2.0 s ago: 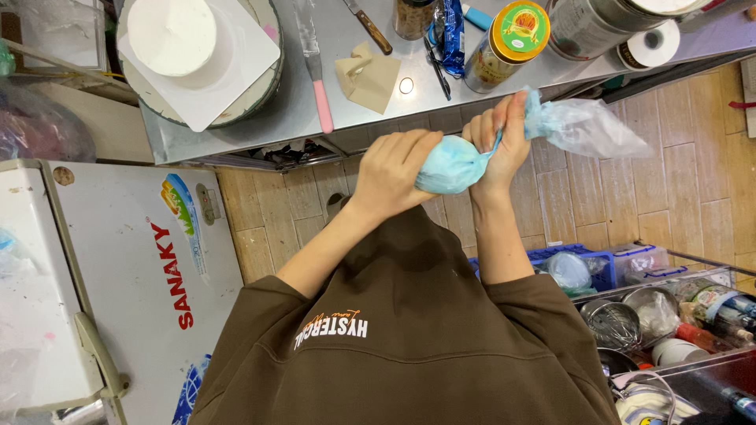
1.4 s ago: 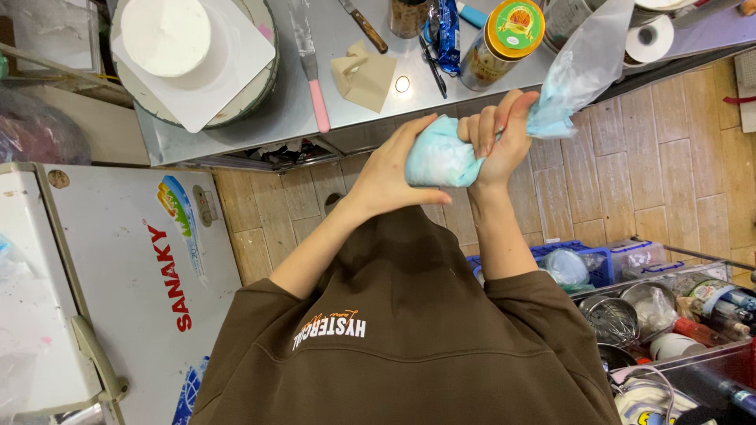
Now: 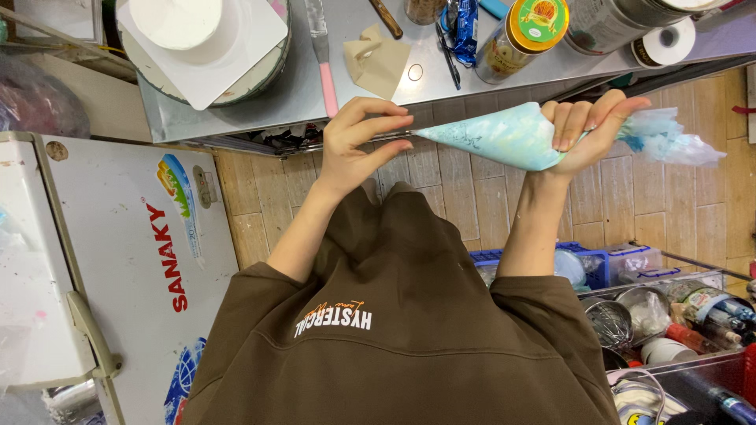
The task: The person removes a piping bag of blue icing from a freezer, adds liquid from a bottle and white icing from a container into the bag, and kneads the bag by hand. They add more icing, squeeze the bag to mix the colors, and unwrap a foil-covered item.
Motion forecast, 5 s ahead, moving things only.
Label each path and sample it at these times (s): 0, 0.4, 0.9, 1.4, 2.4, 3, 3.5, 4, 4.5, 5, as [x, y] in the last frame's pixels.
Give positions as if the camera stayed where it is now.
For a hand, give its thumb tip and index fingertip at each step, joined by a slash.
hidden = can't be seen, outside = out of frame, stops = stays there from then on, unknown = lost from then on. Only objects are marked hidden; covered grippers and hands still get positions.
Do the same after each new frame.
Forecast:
piping bag of blue icing: [510, 136] [508, 139] [506, 141] [485, 148] [495, 144] [496, 144] [498, 148] [456, 145] [454, 150] [465, 152]
left hand: [408, 147]/[404, 120] [415, 146]/[411, 123] [413, 148]/[414, 129] [445, 194]/[449, 115] [390, 169]/[370, 129] [394, 175]/[387, 157] [413, 166]/[405, 156] [452, 198]/[454, 156] [458, 199]/[458, 152] [464, 186]/[465, 152]
right hand: [648, 111]/[593, 128] [639, 112]/[589, 127] [634, 113]/[585, 128] [608, 114]/[562, 129] [614, 116]/[563, 139] [614, 115]/[563, 140] [612, 118]/[563, 145] [515, 124]/[475, 110] [497, 144]/[468, 106] [522, 149]/[479, 114]

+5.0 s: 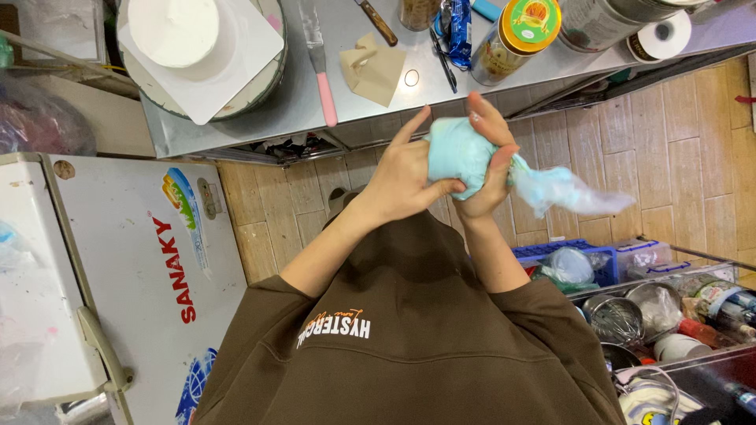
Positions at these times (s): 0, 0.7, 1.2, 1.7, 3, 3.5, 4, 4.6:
piping bag of blue icing: [461, 156] [436, 172] [428, 155] [414, 159] [468, 159] [404, 156] [479, 170] [462, 150]
left hand: [462, 189]/[462, 156] [448, 214]/[446, 178] [443, 195]/[435, 147] [429, 191]/[428, 165] [440, 216]/[442, 195] [375, 129]/[385, 119] [472, 222]/[478, 173] [444, 171]/[456, 120]
right hand: [517, 151]/[473, 118] [487, 143]/[447, 107] [470, 153]/[459, 90] [445, 168]/[414, 121] [537, 107]/[499, 63] [433, 169]/[407, 145] [522, 148]/[503, 98] [504, 152]/[476, 110]

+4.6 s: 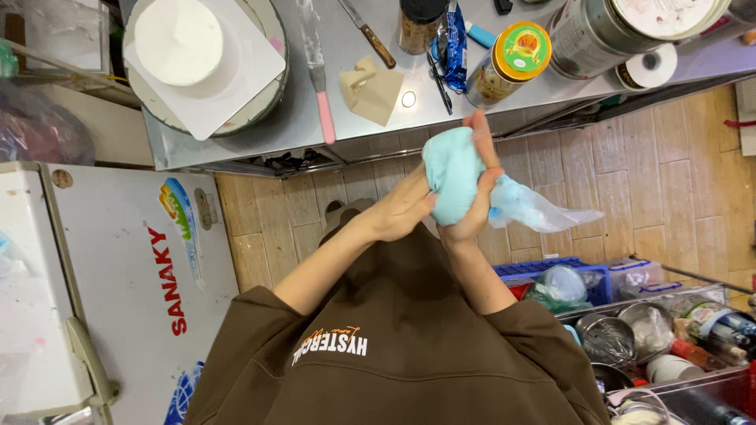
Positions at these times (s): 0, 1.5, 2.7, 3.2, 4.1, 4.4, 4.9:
piping bag of blue icing: [456, 174] [466, 162] [487, 169] [456, 176] [416, 205] [389, 187] [479, 202]
left hand: [439, 194]/[451, 145] [472, 222]/[472, 174] [440, 224]/[426, 184] [437, 242]/[414, 222] [404, 193]/[408, 185] [376, 177]/[370, 154] [463, 293]/[470, 225]
right hand: [496, 177]/[470, 136] [492, 133]/[468, 94] [575, 142]/[521, 126] [508, 118]/[487, 61] [425, 186]/[378, 172] [417, 197]/[397, 157] [507, 170]/[490, 117]

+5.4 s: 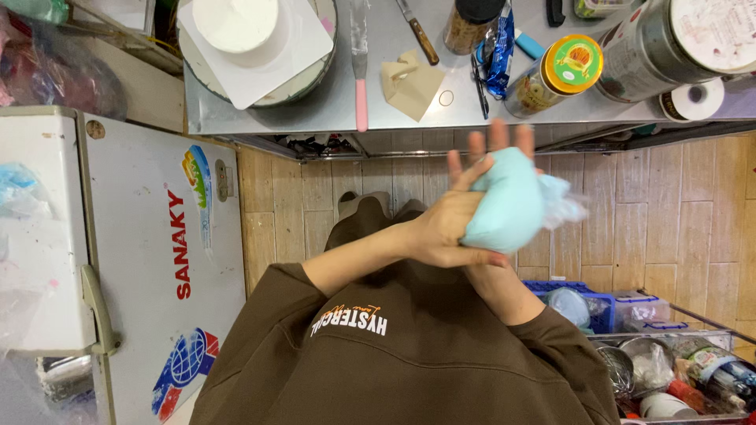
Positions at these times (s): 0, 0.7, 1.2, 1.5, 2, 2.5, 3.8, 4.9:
piping bag of blue icing: [510, 201] [550, 191] [568, 204] [537, 191] [537, 183] [538, 157] [455, 210] [523, 191]
left hand: [502, 261]/[510, 242] [531, 235]/[542, 166] [539, 256]/[551, 232] [525, 226]/[534, 197] [527, 227]/[537, 188] [492, 205]/[499, 139] [441, 195]/[458, 183] [489, 280]/[516, 223]
right hand: [544, 177]/[523, 128] [598, 210]/[601, 156] [612, 205]/[616, 153] [591, 199]/[577, 153] [581, 198]/[575, 151] [593, 190]/[564, 158] [464, 190]/[435, 166] [576, 183]/[587, 138]

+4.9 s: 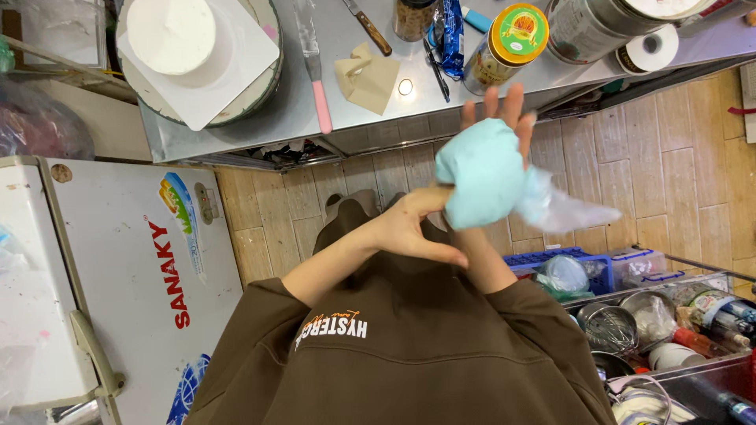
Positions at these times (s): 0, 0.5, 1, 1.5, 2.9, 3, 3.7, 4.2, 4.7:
piping bag of blue icing: [482, 172] [466, 157] [465, 163] [462, 159] [454, 152] [429, 163] [407, 194] [457, 163] [388, 157]
left hand: [460, 267]/[479, 205] [461, 209]/[468, 181] [470, 218]/[472, 182] [472, 209]/[473, 174] [398, 168]/[402, 131] [426, 204]/[421, 149] [417, 204]/[424, 184] [437, 206]/[436, 188] [359, 125]/[368, 108]
right hand: [534, 156]/[537, 110] [491, 147]/[480, 98] [510, 152]/[485, 107] [512, 135]/[478, 100] [520, 161]/[502, 107] [454, 169]/[432, 132] [416, 194]/[388, 174] [513, 135]/[476, 87] [426, 177]/[404, 144]

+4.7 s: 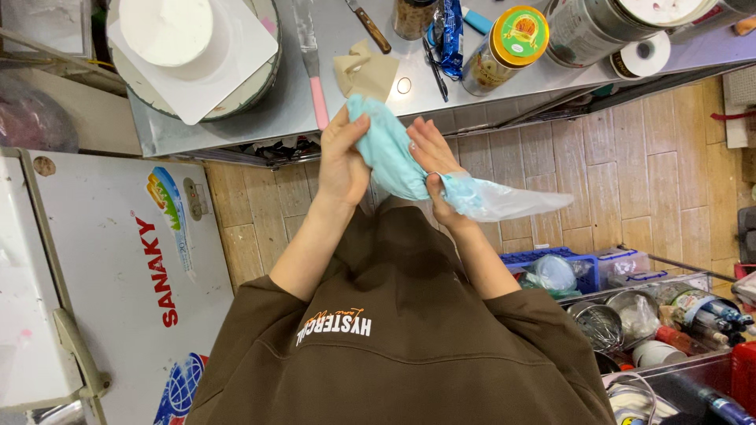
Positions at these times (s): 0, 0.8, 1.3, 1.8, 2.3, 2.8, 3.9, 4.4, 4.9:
piping bag of blue icing: [391, 153] [476, 171] [478, 174] [483, 169] [483, 176] [474, 159] [481, 160] [495, 157] [483, 160]
left hand: [363, 121]/[371, 103] [477, 229]/[481, 178] [486, 228]/[489, 182] [493, 225]/[494, 187] [489, 238]/[487, 184] [480, 213]/[483, 166] [485, 215]/[491, 159] [480, 224]/[509, 146] [481, 204]/[486, 158]
right hand: [431, 175]/[408, 140] [530, 164]/[512, 115] [524, 158]/[501, 110] [517, 150]/[495, 108] [501, 173]/[487, 129] [510, 154]/[491, 116] [516, 169]/[509, 121] [494, 191]/[487, 134] [525, 154]/[515, 106]

